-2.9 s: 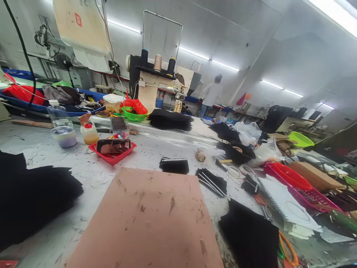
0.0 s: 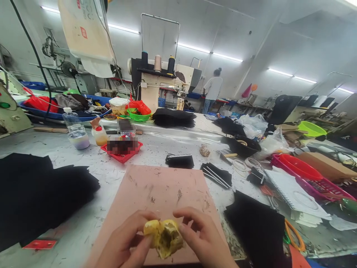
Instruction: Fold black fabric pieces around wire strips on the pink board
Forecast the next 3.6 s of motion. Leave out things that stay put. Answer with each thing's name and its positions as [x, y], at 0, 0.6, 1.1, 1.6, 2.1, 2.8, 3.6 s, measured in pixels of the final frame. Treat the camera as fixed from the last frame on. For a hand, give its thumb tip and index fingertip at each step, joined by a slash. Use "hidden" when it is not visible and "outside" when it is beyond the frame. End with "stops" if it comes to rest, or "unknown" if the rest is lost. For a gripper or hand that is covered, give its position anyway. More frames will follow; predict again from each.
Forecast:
yellow fruit: [164, 236] [161, 244] outside [163, 265] [162, 249] [164, 254] [159, 242]
right hand: [177, 226]/[173, 218] [172, 233]/[163, 229] [172, 239]/[165, 249] [173, 240]/[164, 242] [176, 234]/[173, 243] [174, 248]/[171, 248] [173, 235]/[180, 242]

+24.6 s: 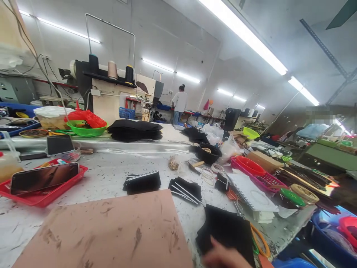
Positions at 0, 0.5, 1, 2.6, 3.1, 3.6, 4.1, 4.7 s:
small black fabric piece with taped edge: hidden [176, 190] [142, 253] outside outside outside outside outside
large black fabric piece: hidden hidden hidden hidden [224, 235] [231, 253] outside outside
right hand: [198, 232]/[195, 224] [176, 191]/[179, 191] [149, 252]/[144, 252] outside outside [238, 232]/[229, 226] outside outside

